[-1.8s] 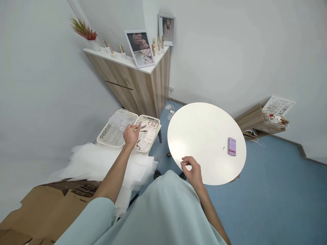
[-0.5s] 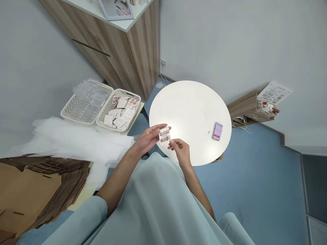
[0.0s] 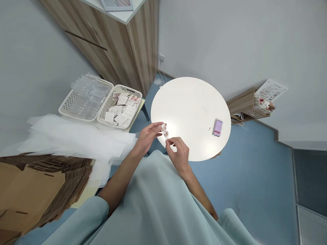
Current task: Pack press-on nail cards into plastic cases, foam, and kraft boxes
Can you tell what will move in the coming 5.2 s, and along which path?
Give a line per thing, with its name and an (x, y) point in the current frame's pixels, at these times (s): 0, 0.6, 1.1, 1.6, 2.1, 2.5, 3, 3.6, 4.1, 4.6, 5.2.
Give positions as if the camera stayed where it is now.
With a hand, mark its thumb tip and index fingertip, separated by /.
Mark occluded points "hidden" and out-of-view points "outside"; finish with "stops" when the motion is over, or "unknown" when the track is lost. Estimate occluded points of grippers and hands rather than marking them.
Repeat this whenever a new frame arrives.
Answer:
press-on nail card: (165, 131) (165, 134) (155, 139) (155, 136) (152, 134) (153, 137) (155, 135) (153, 135) (152, 138) (154, 134) (161, 133)
left hand: (162, 125)/(164, 124) (147, 133)/(147, 128) (123, 143)/(133, 132) (121, 137)/(126, 129) (116, 128)/(121, 123) (112, 130)/(121, 125) (119, 131)/(127, 142) (120, 132)/(127, 131) (120, 137)/(139, 132) (138, 139)/(139, 127) (145, 130)/(148, 127)
right hand: (169, 142)/(166, 143) (162, 141)/(162, 145) (133, 152)/(135, 155) (133, 146)/(135, 149) (131, 138)/(135, 138) (130, 129)/(134, 134) (130, 132)/(133, 136) (131, 146)/(133, 141) (132, 148)/(136, 143) (139, 143)/(139, 146) (155, 136)/(155, 138)

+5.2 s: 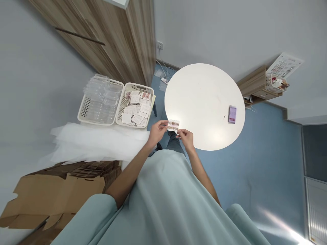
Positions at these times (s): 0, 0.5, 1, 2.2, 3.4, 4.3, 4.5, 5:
clear hinged plastic case: hidden hidden hidden hidden (166, 135) (199, 137) (205, 136) (213, 134)
left hand: (168, 126)/(169, 122) (172, 127)/(174, 124) (153, 119)/(154, 115) unknown
right hand: (178, 130)/(177, 133) (180, 128)/(179, 130) (175, 122)/(175, 123) (157, 107)/(159, 110) (166, 143)/(170, 138) (200, 149)/(201, 130) (203, 147)/(202, 127) (212, 145)/(210, 126)

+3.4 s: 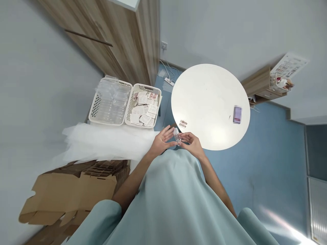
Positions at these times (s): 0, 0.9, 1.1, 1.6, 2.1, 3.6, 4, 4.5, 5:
press-on nail card: (183, 124) (183, 124) (183, 124) (183, 124) (183, 124) (182, 123) (186, 124) (209, 118) (202, 130)
clear hinged plastic case: (177, 135) (210, 137) (216, 136) (224, 134) (221, 125) (175, 140) (179, 136) (202, 125) (207, 126)
left hand: (178, 143)/(172, 124) (215, 148)/(210, 127) (221, 146)/(218, 126) (229, 144)/(224, 124) (224, 134)/(216, 116) (177, 150)/(165, 138) (180, 144)/(171, 132) (201, 133)/(194, 119) (208, 135)/(199, 120)
right hand: (177, 143)/(181, 137) (212, 149)/(212, 130) (215, 146)/(213, 127) (223, 145)/(221, 126) (226, 133)/(223, 128) (183, 126)/(186, 120) (189, 123)/(190, 122) (216, 117)/(216, 116) (211, 129)/(210, 127)

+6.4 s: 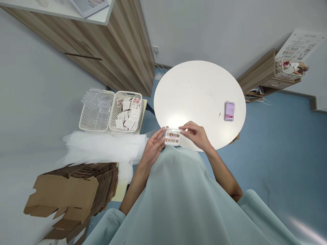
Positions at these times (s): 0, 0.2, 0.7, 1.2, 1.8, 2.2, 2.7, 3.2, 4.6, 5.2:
press-on nail card: (172, 137) (173, 136) (175, 134) (176, 132) (174, 129) (173, 132) stops
clear hinged plastic case: (172, 137) (173, 136) (175, 134) (176, 131) (174, 128) (173, 132) stops
white foam wrapping sheet: hidden hidden hidden hidden hidden hidden hidden (119, 148) (108, 152) (104, 121)
left hand: (166, 137)/(166, 127) (163, 133)/(166, 126) (169, 134)/(169, 123) (170, 134)/(168, 127) (170, 132)/(169, 128) (170, 134)/(168, 132) (159, 136)/(158, 133) (117, 148)/(111, 144) (94, 144)/(97, 142) (116, 135)/(118, 133)
right hand: (181, 132)/(178, 129) (180, 143)/(179, 137) (180, 142)/(183, 141) (180, 137)/(182, 140) (177, 134)/(179, 138) (176, 136)/(177, 139) (172, 137)/(175, 140) (141, 147)/(144, 147) (122, 149)/(125, 149) (114, 145)/(122, 125)

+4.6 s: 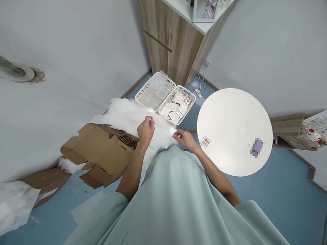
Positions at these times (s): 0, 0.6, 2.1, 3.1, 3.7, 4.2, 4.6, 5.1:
press-on nail card: (205, 142) (205, 142) (205, 142) (205, 142) (205, 142) (207, 141) (222, 145) (223, 147)
clear hinged plastic case: (205, 142) (205, 142) (205, 142) (205, 142) (205, 142) (207, 141) (222, 145) (223, 147)
white foam wrapping sheet: (158, 131) (191, 110) (226, 139) (235, 137) (229, 137) (226, 136) (227, 136) (231, 139)
left hand: (153, 120)/(154, 118) (196, 125)/(197, 124) (225, 139)/(221, 135) (231, 136)/(225, 138) (222, 134)/(217, 130) (204, 144)/(208, 138) (220, 149)/(223, 141) (219, 151)/(224, 144)
right hand: (173, 136)/(173, 137) (193, 133)/(199, 119) (236, 144)/(232, 146) (248, 139)/(241, 139) (240, 144)/(235, 146) (237, 143)/(234, 145) (238, 144)/(236, 144) (234, 157)/(233, 157)

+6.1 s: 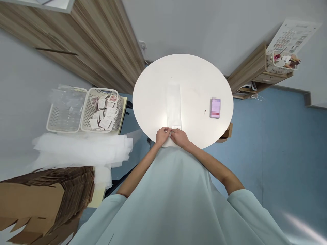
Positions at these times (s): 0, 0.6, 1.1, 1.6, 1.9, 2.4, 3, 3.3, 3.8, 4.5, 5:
white foam wrapping sheet: (173, 112) (174, 113) (174, 114) (174, 118) (174, 121) (171, 119) (170, 113) (171, 118) (171, 122) (171, 119) (170, 123)
left hand: (171, 128)/(170, 130) (169, 131)/(170, 131) (177, 136)/(178, 129) (173, 140)/(177, 132) (174, 138)/(176, 132) (170, 131)/(165, 124) (170, 127)/(174, 121) (172, 133)/(174, 125) (171, 133)/(169, 128) (169, 125)/(165, 116) (171, 135)/(173, 125)
right hand: (171, 136)/(171, 138) (179, 131)/(182, 131) (178, 131)/(179, 133) (184, 131)/(182, 130) (181, 137)/(177, 132) (178, 128)/(177, 125) (175, 128)/(172, 122) (177, 132)/(173, 125) (176, 132)/(176, 128) (176, 124)/(176, 117) (176, 134)/(171, 126)

